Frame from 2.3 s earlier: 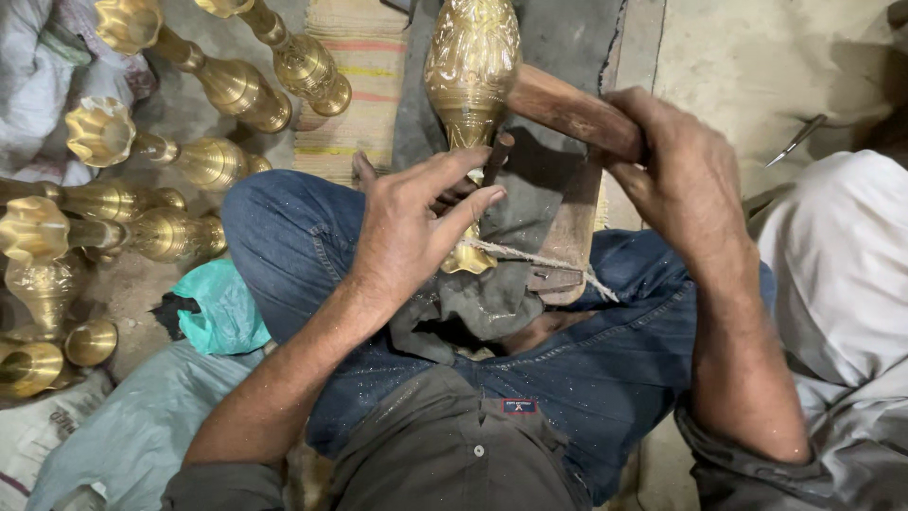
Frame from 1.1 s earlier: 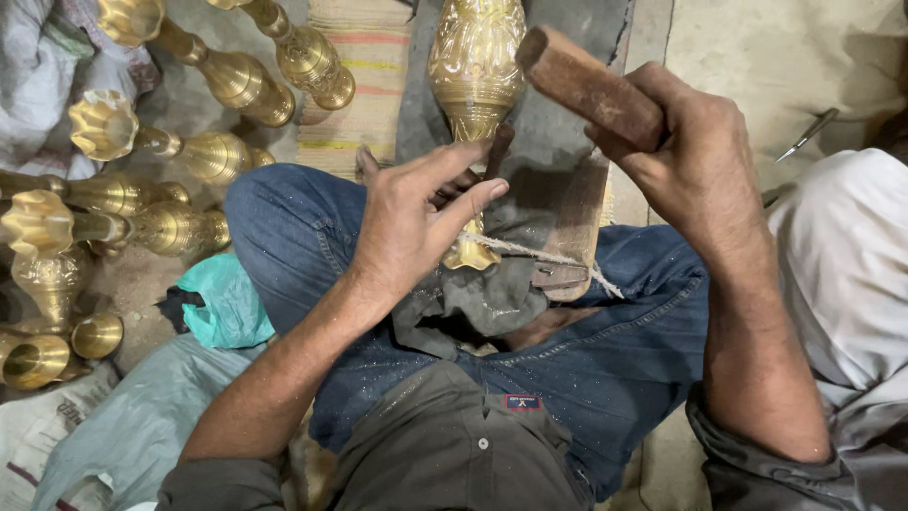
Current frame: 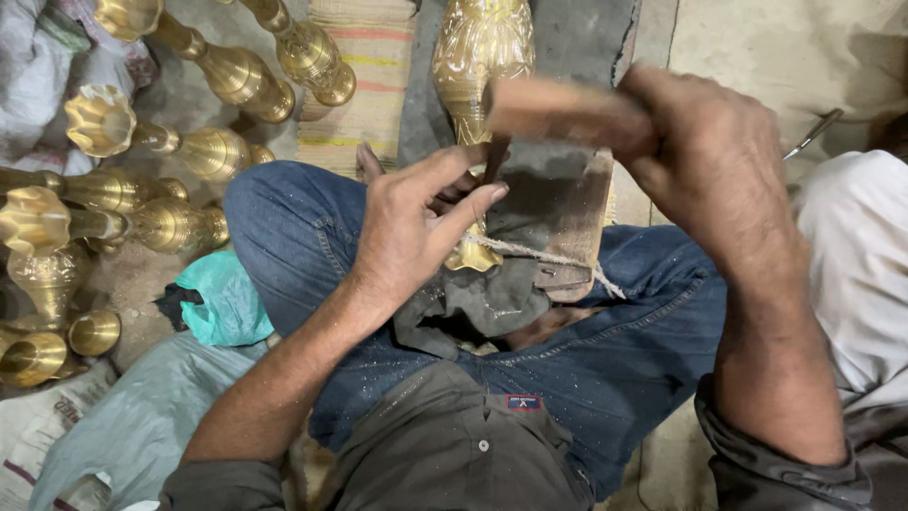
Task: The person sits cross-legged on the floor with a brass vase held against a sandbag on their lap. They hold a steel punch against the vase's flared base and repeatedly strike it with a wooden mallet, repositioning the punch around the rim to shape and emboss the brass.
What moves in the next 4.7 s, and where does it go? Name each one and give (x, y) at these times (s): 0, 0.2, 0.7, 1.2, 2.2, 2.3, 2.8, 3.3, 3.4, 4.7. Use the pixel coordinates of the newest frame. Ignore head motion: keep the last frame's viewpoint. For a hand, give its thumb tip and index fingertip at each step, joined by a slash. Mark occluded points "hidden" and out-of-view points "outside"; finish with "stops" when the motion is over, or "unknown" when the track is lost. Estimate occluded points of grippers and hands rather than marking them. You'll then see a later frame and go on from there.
wooden mallet: (582, 118) (576, 121) (599, 70) (593, 105) (571, 115) (599, 56) (567, 116) (562, 103) (597, 58) (595, 54)
right hand: (625, 143)/(638, 100) (612, 140)/(624, 101) (601, 133)/(632, 91) (601, 131)/(617, 98) (615, 137)/(620, 91) (602, 116)/(635, 77) (611, 141)/(611, 86) (607, 127)/(622, 77) (589, 129)/(608, 76) (599, 114)/(635, 70)

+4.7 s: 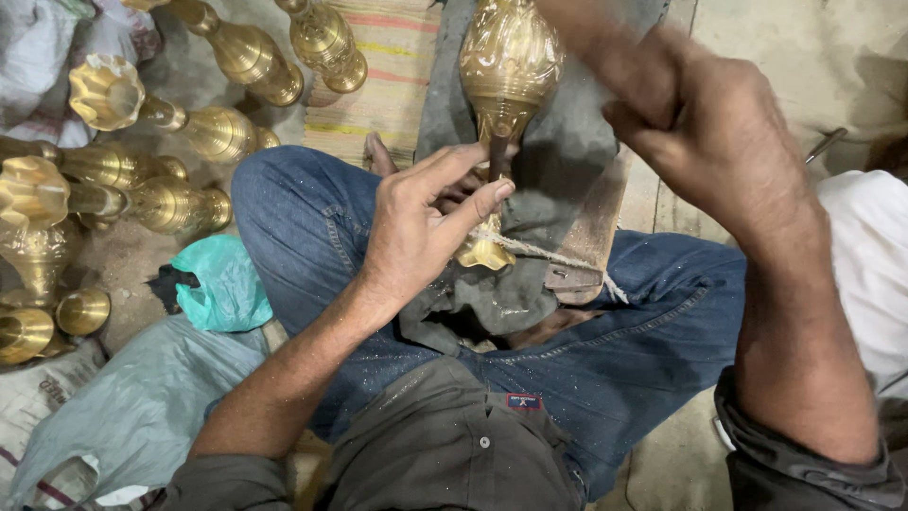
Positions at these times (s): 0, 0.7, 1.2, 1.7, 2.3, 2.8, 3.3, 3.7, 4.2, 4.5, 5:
wooden mallet: (617, 60) (621, 56) (609, 63) (566, 125) (552, 206) (588, 104) (578, 81) (587, 100) (605, 46) (582, 111) (585, 106)
steel punch: (498, 158) (496, 155) (495, 156) (493, 168) (456, 183) (493, 164) (501, 159) stops
left hand: (503, 194)/(491, 156) (501, 196)/(488, 156) (501, 198)/(488, 161) (493, 185)/(483, 156) (457, 204)/(451, 172) (506, 195)/(499, 159) (512, 191)/(504, 155) (512, 198)/(499, 166) (509, 197)/(496, 159) (510, 196)/(495, 169) (510, 197)/(497, 167)
right hand: (617, 120)/(656, 78) (618, 123)/(661, 89) (611, 134)/(626, 89) (610, 160)/(623, 114) (556, 265)/(573, 214) (594, 163)/(618, 112) (603, 119)/(622, 73) (613, 126)/(632, 75) (618, 125)/(631, 71) (621, 129)/(635, 90) (622, 128)/(632, 79)

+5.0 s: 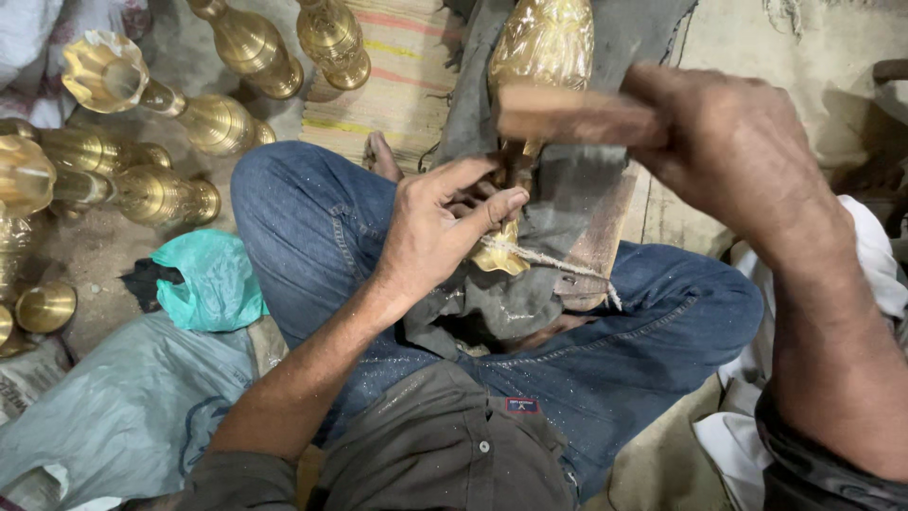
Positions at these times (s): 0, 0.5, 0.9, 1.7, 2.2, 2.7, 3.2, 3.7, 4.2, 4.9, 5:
wooden mallet: (593, 118) (595, 109) (591, 121) (607, 64) (587, 104) (618, 101) (594, 144) (618, 65) (586, 14) (530, 4) (555, 13)
steel punch: (509, 168) (508, 166) (508, 168) (506, 164) (500, 165) (519, 177) (511, 174) (415, 136) (428, 178) (452, 152) (459, 159)
engraved brass vase: (539, 71) (539, 71) (539, 71) (539, 71) (539, 71) (539, 71) (539, 71) (539, 71) (530, 89) stops
left hand: (517, 202)/(504, 173) (517, 199)/(505, 169) (515, 203)/(501, 175) (511, 198)/(510, 171) (505, 199)/(508, 162) (516, 207)/(508, 172) (511, 207)/(497, 179) (435, 153)/(428, 122) (444, 193)/(442, 167) (477, 175)/(469, 143) (476, 177)/(467, 143)
right hand: (627, 141)/(640, 95) (622, 143)/(638, 95) (632, 151)/(644, 99) (621, 140)/(634, 84) (605, 155)/(625, 112) (608, 160)/(635, 123) (610, 177)/(628, 134) (575, 133)/(645, 61) (528, 95)/outside (499, 79)/outside (511, 74)/outside

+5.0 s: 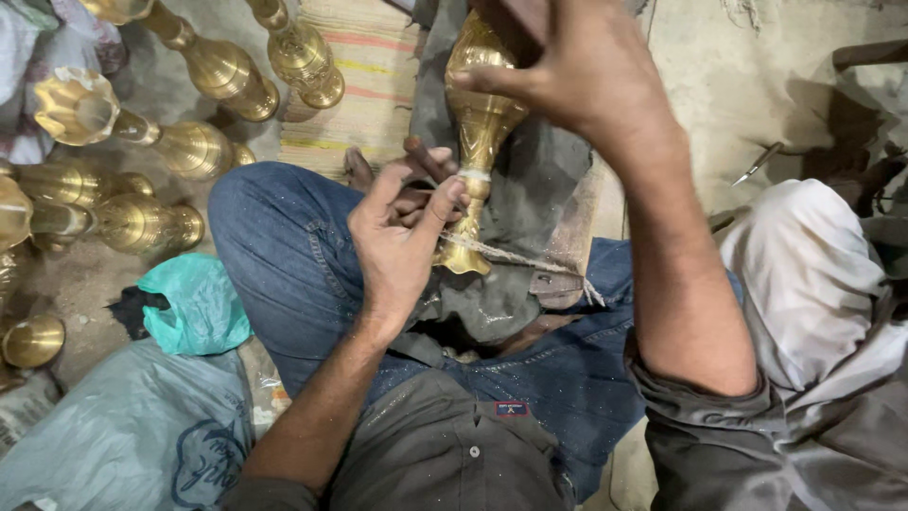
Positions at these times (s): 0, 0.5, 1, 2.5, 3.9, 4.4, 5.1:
wooden mallet: (514, 23) (625, 106) (564, 60) (589, 161) (598, 198) (624, 189) (628, 184)
steel punch: (433, 169) (404, 160) (400, 188) (530, 162) stops
engraved brass vase: (485, 97) (464, 100) (486, 85) stops
left hand: (450, 186)/(439, 153) (426, 179)/(414, 150) (424, 198)/(412, 173) (517, 194)/(510, 161) (516, 193)/(505, 171) (520, 193)/(504, 175) (513, 197)/(503, 175)
right hand: (476, 84)/outside (446, 68)/(470, 19) (495, 63)/outside (586, 220)/(612, 166) (596, 242)/(620, 218) (596, 250)/(615, 220) (590, 242)/(610, 220)

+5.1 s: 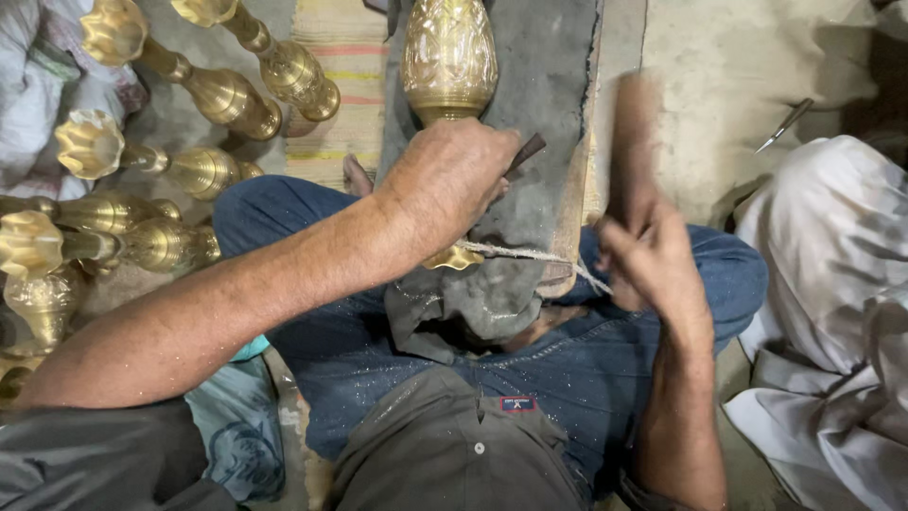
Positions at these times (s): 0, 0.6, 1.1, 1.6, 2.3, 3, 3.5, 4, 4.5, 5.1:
wooden mallet: (634, 163) (640, 179) (653, 173) (610, 208) (619, 216) (641, 218) (683, 200) (695, 187) (687, 200) (533, 225)
steel punch: (522, 155) (522, 164) (525, 167) (536, 165) (537, 182) (537, 184) (537, 182) (534, 182) (529, 185) (406, 187)
left hand: (506, 188)/(495, 166) (508, 196)/(495, 169) (513, 199)/(513, 165) (517, 208)/(516, 175) (522, 216)/(535, 179) (526, 217)/(546, 167) (523, 219)/(537, 177) (519, 216)/(535, 170) (515, 216)/(533, 169) (421, 203)/(419, 166)
right hand: (598, 227)/(619, 202) (608, 238)/(627, 233) (609, 239)/(633, 219) (618, 249)/(630, 226) (611, 256)/(638, 231) (619, 258)/(648, 239) (635, 258)/(650, 244) (627, 248)/(656, 233) (628, 239)/(651, 234) (514, 279)/(547, 254)

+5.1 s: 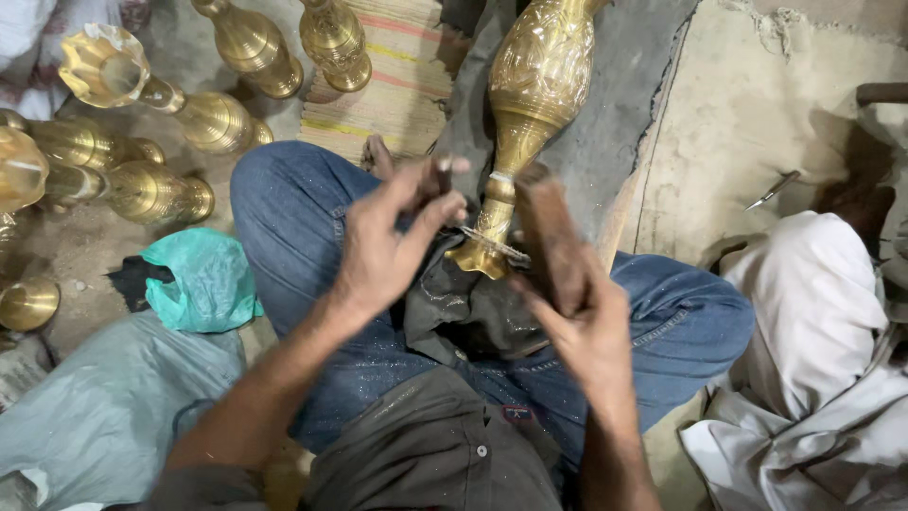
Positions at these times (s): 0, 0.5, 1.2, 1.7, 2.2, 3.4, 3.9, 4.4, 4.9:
wooden mallet: (552, 241) (579, 230) (580, 276) (634, 234) (646, 208) (680, 210) (641, 237) (640, 231) (701, 232)
steel punch: (443, 182) (503, 224) (482, 229) (487, 199) (573, 188) (572, 192) (573, 197) (573, 201) (569, 203)
white rope loop: (505, 250) (530, 258) (525, 275) (556, 272) stops
left hand: (456, 200)/(459, 163) (496, 243)/(498, 212) (480, 252)/(477, 218) (477, 224)/(472, 202) (560, 226)/(567, 177) (560, 222)/(570, 185) (557, 229)/(568, 191) (555, 233)/(575, 192) (546, 235)/(572, 194)
right hand: (525, 290)/(560, 271) (532, 277)/(564, 248) (538, 297)/(562, 272) (578, 268)/(606, 250) (601, 244)/(636, 242) (627, 257)/(658, 245) (632, 257)/(648, 247) (634, 262)/(663, 246) (656, 265)/(669, 250)

